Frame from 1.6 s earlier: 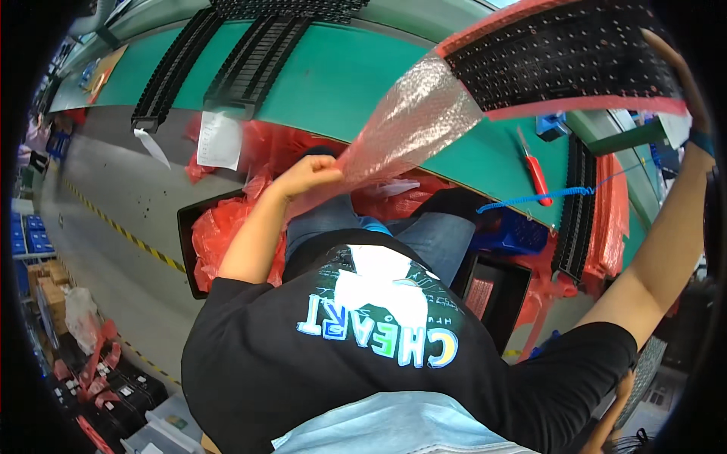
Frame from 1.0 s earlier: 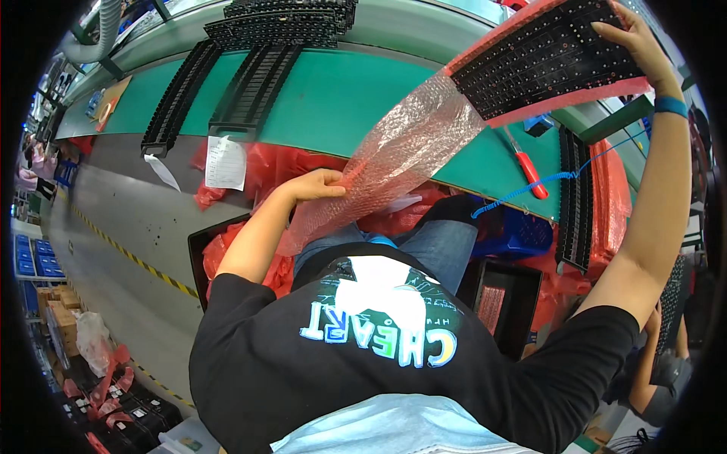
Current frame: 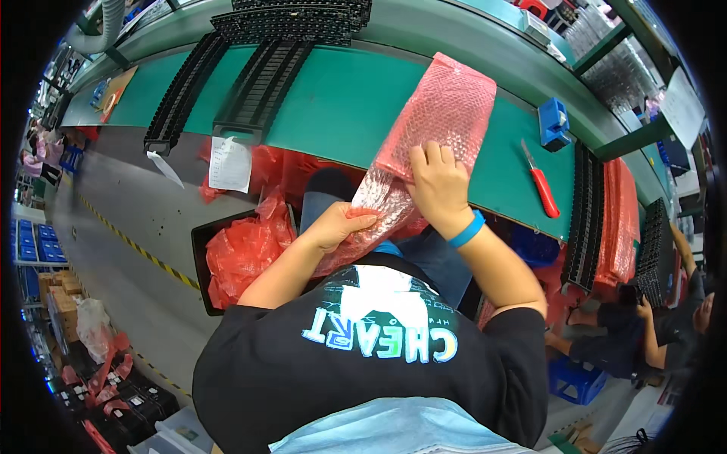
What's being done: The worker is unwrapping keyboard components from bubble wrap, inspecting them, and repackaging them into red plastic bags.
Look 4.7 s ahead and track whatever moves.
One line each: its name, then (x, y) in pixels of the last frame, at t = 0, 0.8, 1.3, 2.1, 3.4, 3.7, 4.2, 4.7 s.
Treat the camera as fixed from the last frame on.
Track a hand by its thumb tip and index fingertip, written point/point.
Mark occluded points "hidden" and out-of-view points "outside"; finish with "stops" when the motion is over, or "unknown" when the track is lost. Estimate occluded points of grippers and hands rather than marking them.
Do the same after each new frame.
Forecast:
pink bubble wrap bundle: (437, 123) (432, 133) (432, 133) (432, 133) (433, 138) stops
black keyboard circuit board: (282, 27) (282, 27) (281, 26) (414, 100) (446, 128) stops
left hand: (374, 220)/(378, 216) (334, 184)/(333, 177) (318, 14)/(316, 35) (383, 174)/(423, 137) (391, 195)/(405, 153) (390, 197)/(403, 163) (395, 198)/(404, 163) (397, 200)/(410, 166)
right hand: (412, 171)/(420, 158) (441, 176)/(447, 158) (442, 177)/(448, 159) (451, 164)/(460, 150) (446, 135)/(452, 132) (443, 144)/(467, 134) (447, 144)/(468, 139) (458, 70)/(474, 74)

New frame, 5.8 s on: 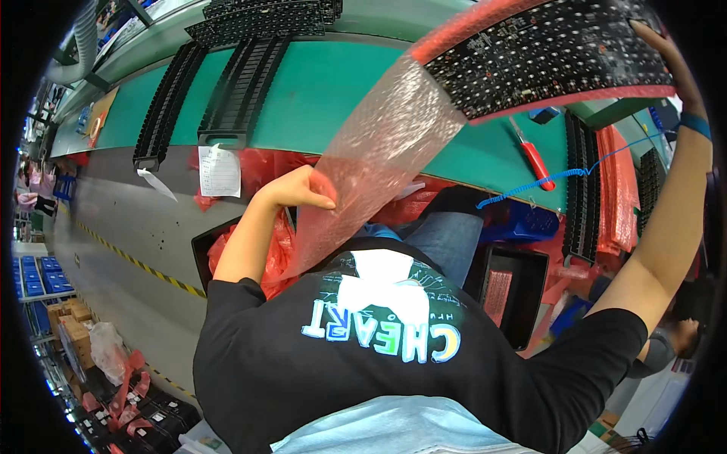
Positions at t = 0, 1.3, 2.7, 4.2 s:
pink bubble wrap bundle: (500, 85) (424, 124) (450, 114) (426, 124)
black keyboard circuit board: (256, 25) (256, 25) (386, 115) (434, 118)
left hand: (328, 206)/(330, 202) (285, 107)/(290, 99) (310, 179)/(397, 130) (375, 179)/(385, 148)
right hand: (629, 20)/(627, 5) (451, 128)/(457, 136) (447, 116)/(447, 113) (441, 124)/(458, 116)

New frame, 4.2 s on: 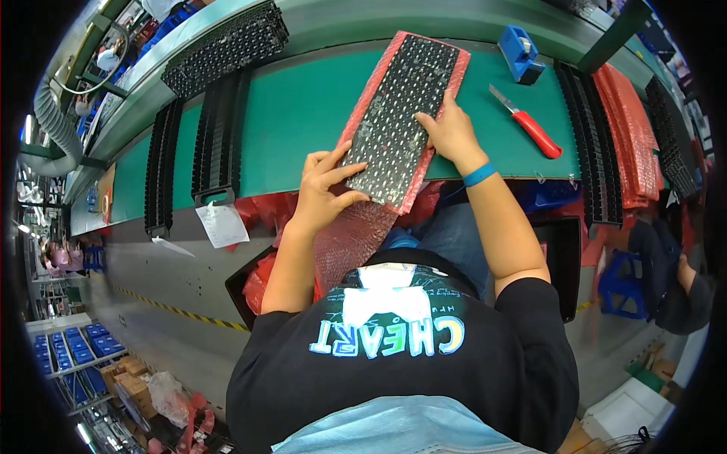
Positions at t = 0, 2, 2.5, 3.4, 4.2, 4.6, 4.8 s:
pink bubble wrap bundle: (403, 125) (438, 36) (371, 82) (395, 111) (393, 100) (382, 103) (376, 123)
wide black slotted rack: (220, 136) (220, 136) (220, 136) (220, 136) (216, 153) (215, 170) (215, 170)
left hand: (365, 198)/(365, 164) (316, 245)/(320, 233) (338, 252)/(343, 243) (195, 97)/(277, 64) (234, 194)/(228, 187) (314, 229)/(304, 204) (320, 260)/(329, 233)

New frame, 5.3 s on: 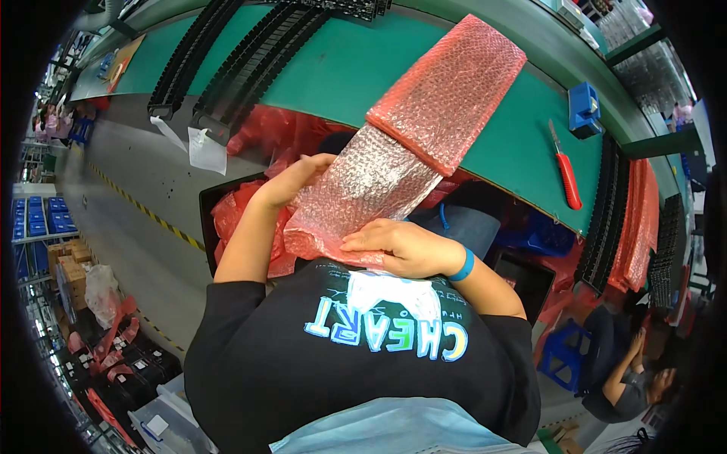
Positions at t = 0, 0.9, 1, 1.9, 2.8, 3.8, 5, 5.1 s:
red utility knife: (565, 166) (565, 166) (565, 166) (382, 188) (464, 243) (544, 170) stops
pink bubble wrap strip: hidden hidden hidden hidden (320, 228) (340, 180) stops
left hand: (333, 163)/(343, 161) (329, 208)/(334, 201) (333, 189)/(338, 182) (351, 179)/(354, 190) (330, 196)/(327, 202) (371, 180)/(371, 192) (397, 199)/(412, 158) (400, 197)/(415, 157)
right hand: (374, 258)/(349, 248) (424, 175)/(420, 181) (450, 180)/(451, 190) (400, 198)/(408, 196) (471, 253)/(474, 245) (419, 184)/(424, 172) (606, 121)/(604, 123) (607, 120)/(604, 122)

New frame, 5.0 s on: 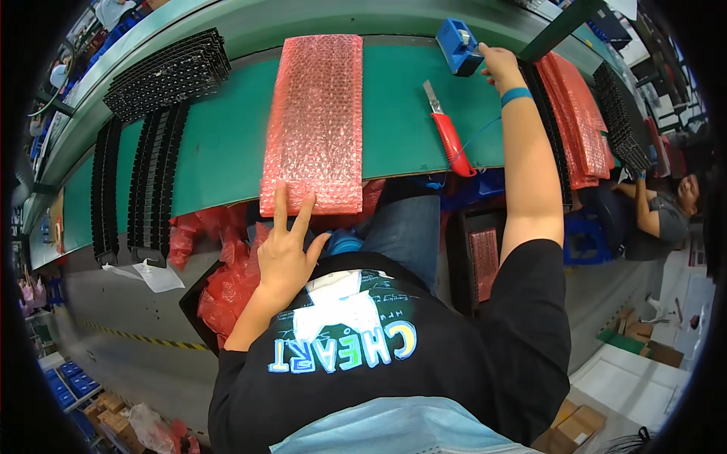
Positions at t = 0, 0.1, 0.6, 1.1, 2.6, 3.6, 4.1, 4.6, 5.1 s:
pink bubble wrap bundle: (315, 123) (315, 124) (316, 125) (315, 129) (307, 126) (314, 138) (313, 129) (356, 135) (602, 160)
left hand: (321, 237)/(311, 196) (322, 234)/(312, 195) (323, 235)/(313, 196) (320, 235)/(317, 195) (323, 238)/(330, 202) (321, 238)/(329, 203) (290, 230)/(270, 203) (288, 218)/(296, 207) (279, 177)/(292, 174)
right hand: (489, 45)/(490, 48) (491, 43)/(490, 47) (477, 70)/(472, 72) (463, 76)/(461, 79) (320, 199)/(333, 182) (326, 175)/(331, 145) (363, 196)/(378, 216) (396, 187)/(390, 169) (596, 213)/(599, 200)

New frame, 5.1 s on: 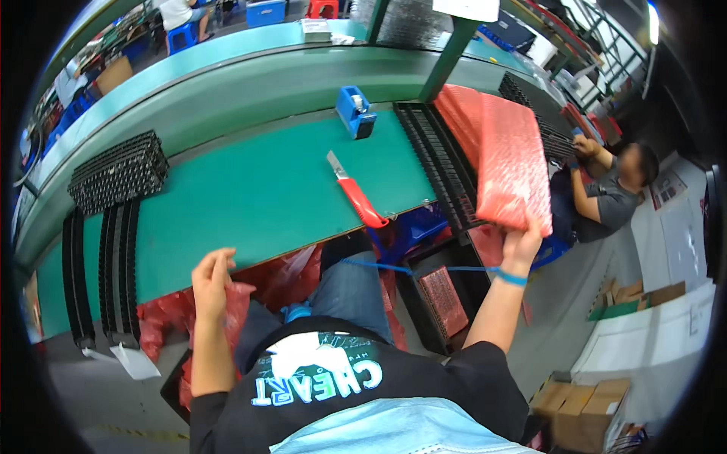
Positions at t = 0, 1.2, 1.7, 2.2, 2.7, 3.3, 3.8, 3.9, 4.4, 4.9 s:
pink bubble wrap strip: (233, 312) (302, 294) (374, 284) (267, 221) (262, 221) (215, 246) (253, 198) (263, 239) (260, 218) (264, 228)
left hand: (221, 258)/(231, 255) (223, 344)/(223, 345) (291, 298)/(282, 280) (263, 284)/(248, 259) (228, 242)/(206, 218) (208, 267)/(212, 255) (258, 296)/(248, 287) (262, 303)/(259, 297) (257, 250)/(255, 235) (259, 245)/(258, 230)
right hand: (523, 214)/(522, 201) (368, 331)/(363, 322) (364, 267)/(383, 266) (306, 249)/(290, 225) (293, 228)/(291, 189) (267, 268)/(250, 239) (264, 209)/(264, 201) (266, 196)/(264, 194) (272, 176)/(279, 154) (160, 156)/(157, 138)

